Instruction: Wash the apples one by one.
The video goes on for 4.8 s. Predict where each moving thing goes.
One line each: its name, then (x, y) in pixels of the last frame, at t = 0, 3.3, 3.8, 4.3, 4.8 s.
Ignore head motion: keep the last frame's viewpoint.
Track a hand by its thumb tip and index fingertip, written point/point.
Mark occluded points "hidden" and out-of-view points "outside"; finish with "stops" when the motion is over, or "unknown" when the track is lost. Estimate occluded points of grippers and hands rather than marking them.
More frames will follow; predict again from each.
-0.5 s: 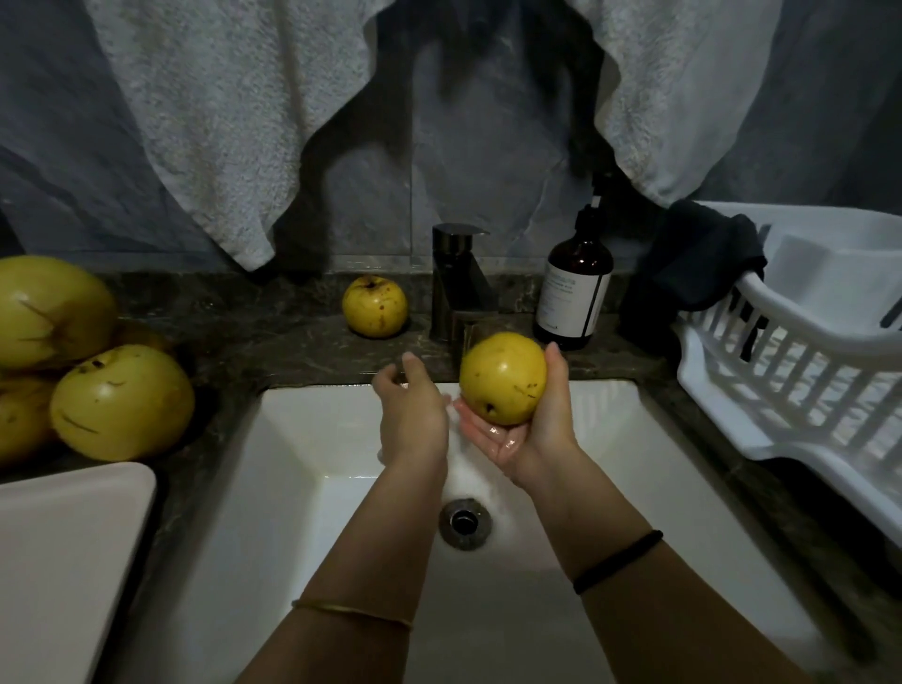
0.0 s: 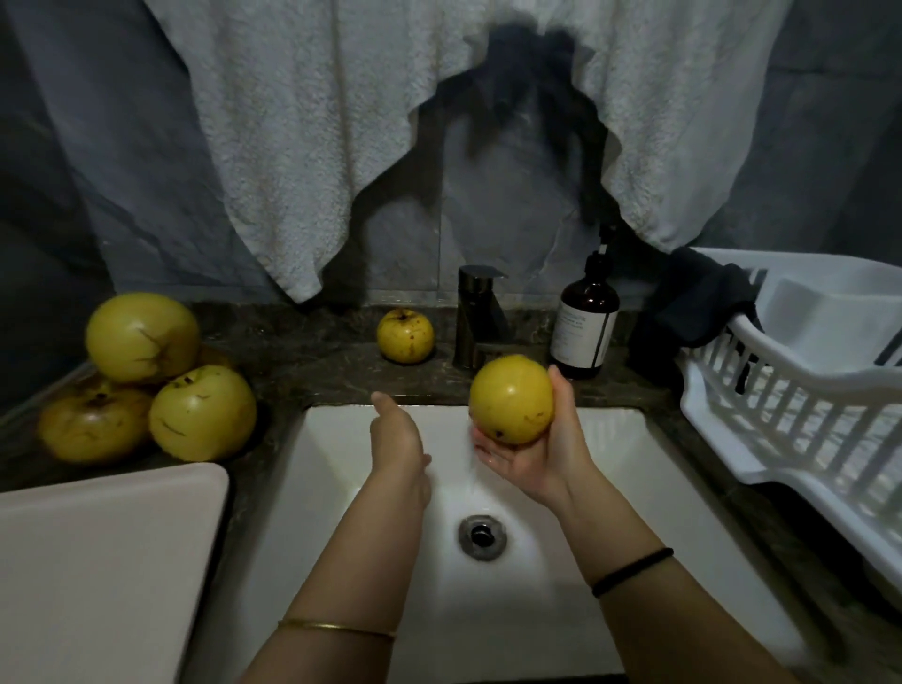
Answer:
medium round yellow apple: (512, 399) (284, 362) stops
small squat yellow apple: (404, 336) (416, 382) (474, 424) (500, 426) (475, 423)
left hand: (376, 395)/(387, 413) (385, 445)/(394, 461) (411, 437)/(420, 440) (492, 401)/(500, 425) (474, 394)/(474, 423)
right hand: (539, 364)/(491, 394) (404, 413)/(437, 356) (450, 452)/(488, 393) (462, 448)/(509, 392) (451, 452)/(481, 375)

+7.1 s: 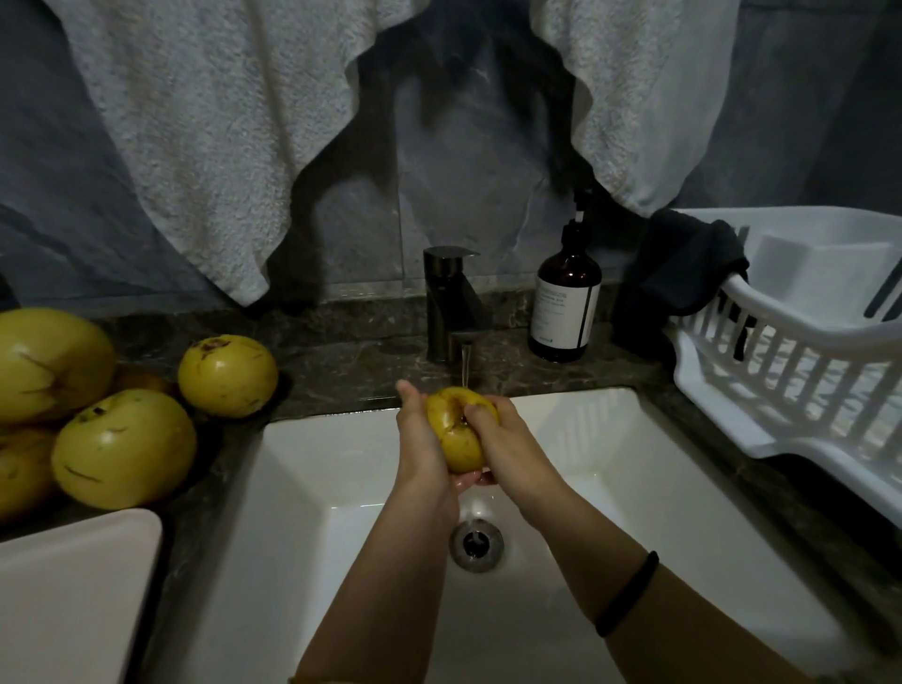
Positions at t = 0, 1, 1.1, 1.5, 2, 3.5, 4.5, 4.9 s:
right hand: (463, 398)/(467, 393) (474, 394)/(476, 384) (474, 395)/(473, 386) (477, 391)/(467, 394) (479, 385)/(466, 390) (484, 394)/(481, 399) (465, 395)/(478, 385) (476, 401)/(482, 390)

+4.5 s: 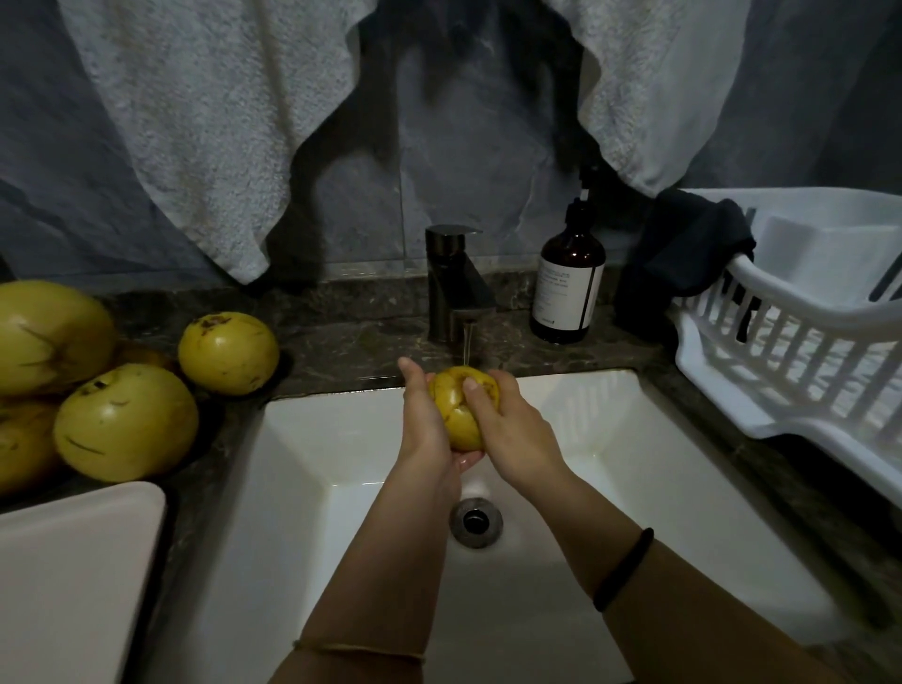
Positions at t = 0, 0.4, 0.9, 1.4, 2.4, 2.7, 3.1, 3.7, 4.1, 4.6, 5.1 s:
left hand: (405, 355)/(450, 373) (406, 357)/(454, 372) (407, 354)/(455, 372) (404, 356)/(452, 372) (403, 357)/(452, 370) (414, 358)/(463, 375) (417, 360)/(466, 374) (420, 354)/(460, 376) (427, 350)/(459, 369) (459, 363)/(440, 374) (475, 373)/(456, 381)
right hand: (466, 374)/(480, 365) (477, 380)/(483, 371) (459, 375)/(478, 372) (484, 376)/(478, 374) (504, 392)/(502, 368) (496, 378)/(479, 362) (489, 376)/(474, 364) (464, 372)/(481, 359) (488, 359)/(485, 369) (495, 360)/(481, 354) (495, 364)/(483, 347)

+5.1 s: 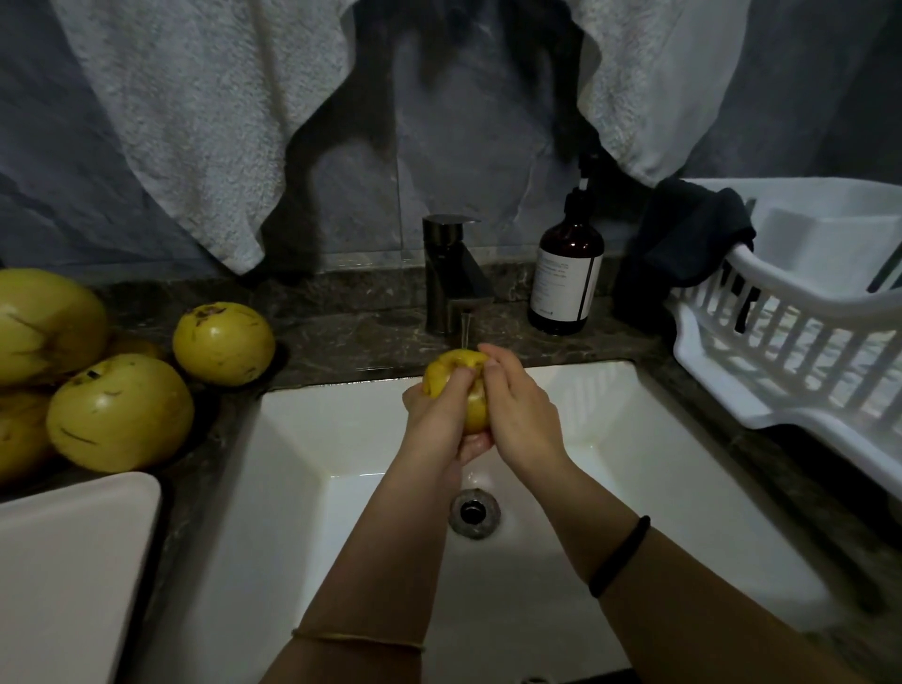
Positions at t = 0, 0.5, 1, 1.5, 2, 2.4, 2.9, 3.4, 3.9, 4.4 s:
small squat yellow apple: (459, 389) (485, 379) (470, 380) (467, 376) (470, 378) (468, 376) (460, 377) (464, 378) (477, 384) (468, 379)
left hand: (472, 363)/(453, 372) (449, 344)/(494, 387) (466, 358)/(454, 362) (440, 358)/(443, 348) (443, 360)/(443, 351) (441, 364)/(443, 352) (433, 364)/(431, 354) (439, 365)/(435, 356) (445, 365)/(447, 361) (425, 349)/(436, 357)
right hand: (493, 354)/(481, 338) (469, 348)/(487, 320) (471, 349)/(486, 341) (471, 372)/(488, 338) (464, 362)/(487, 344) (461, 377)/(488, 344) (474, 381)/(475, 334) (457, 365)/(478, 335) (481, 345)/(487, 342) (466, 354)/(480, 337)

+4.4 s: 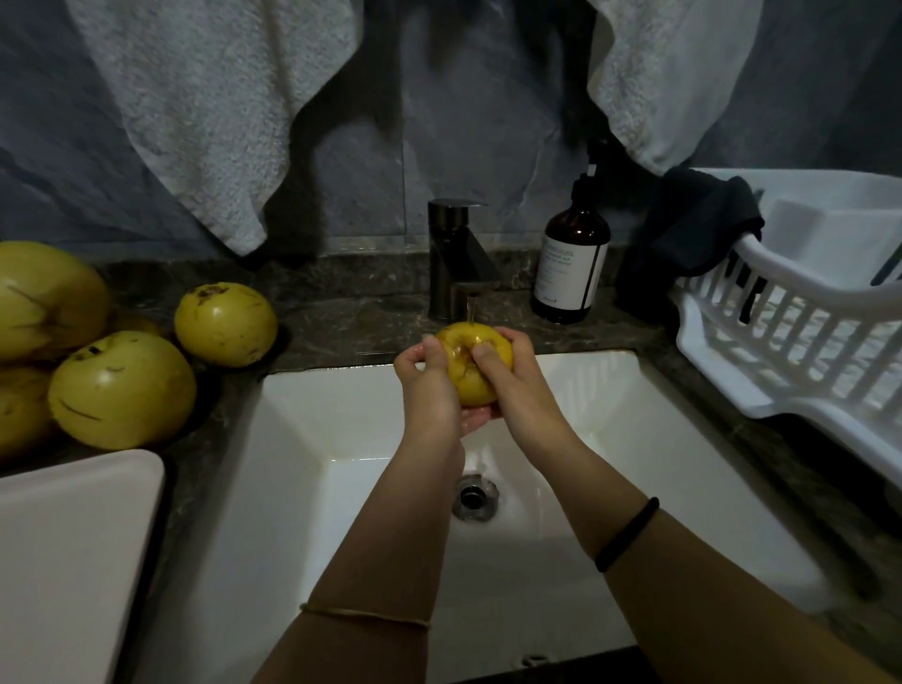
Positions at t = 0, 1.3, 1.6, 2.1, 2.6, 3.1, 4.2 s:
small squat yellow apple: (472, 364) (457, 366) (462, 368) (463, 363) (478, 339) (510, 349) (485, 427)
left hand: (429, 333)/(440, 342) (412, 353)/(442, 375) (415, 349)/(444, 379) (420, 338)/(451, 366) (423, 313)/(441, 308) (385, 342)/(401, 356) (378, 363)/(375, 373)
right hand: (471, 339)/(484, 323) (477, 327)/(465, 366) (481, 326)/(472, 372) (486, 323)/(463, 368) (486, 319)/(490, 317) (521, 319)/(488, 358) (452, 417)/(486, 382)

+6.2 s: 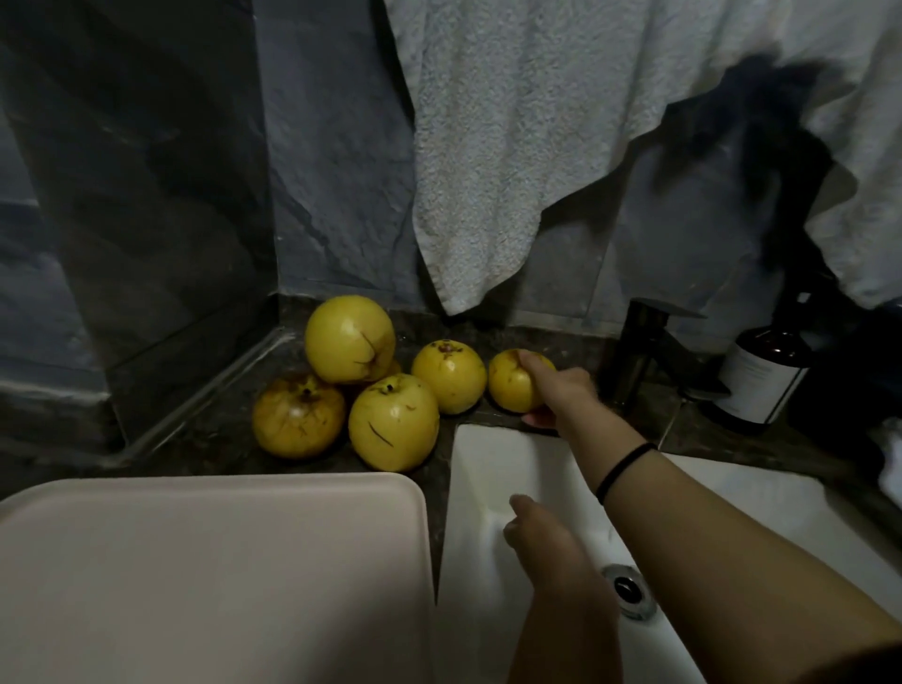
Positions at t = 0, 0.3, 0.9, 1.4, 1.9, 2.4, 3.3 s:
dark metal faucet handle: (660, 310) (660, 310) (660, 310) (660, 310) (660, 310) (661, 310) (678, 319)
left hand: (517, 494)/(536, 507) (516, 497)/(537, 511) (538, 487)/(552, 494) (550, 477)/(562, 483) (554, 485)/(588, 493) stops
right hand: (514, 346)/(543, 378) (510, 340)/(531, 374) (643, 448)/(637, 454) (709, 411)/(701, 402) (717, 334)/(729, 294) (662, 363)/(684, 297) (721, 358)/(706, 346)

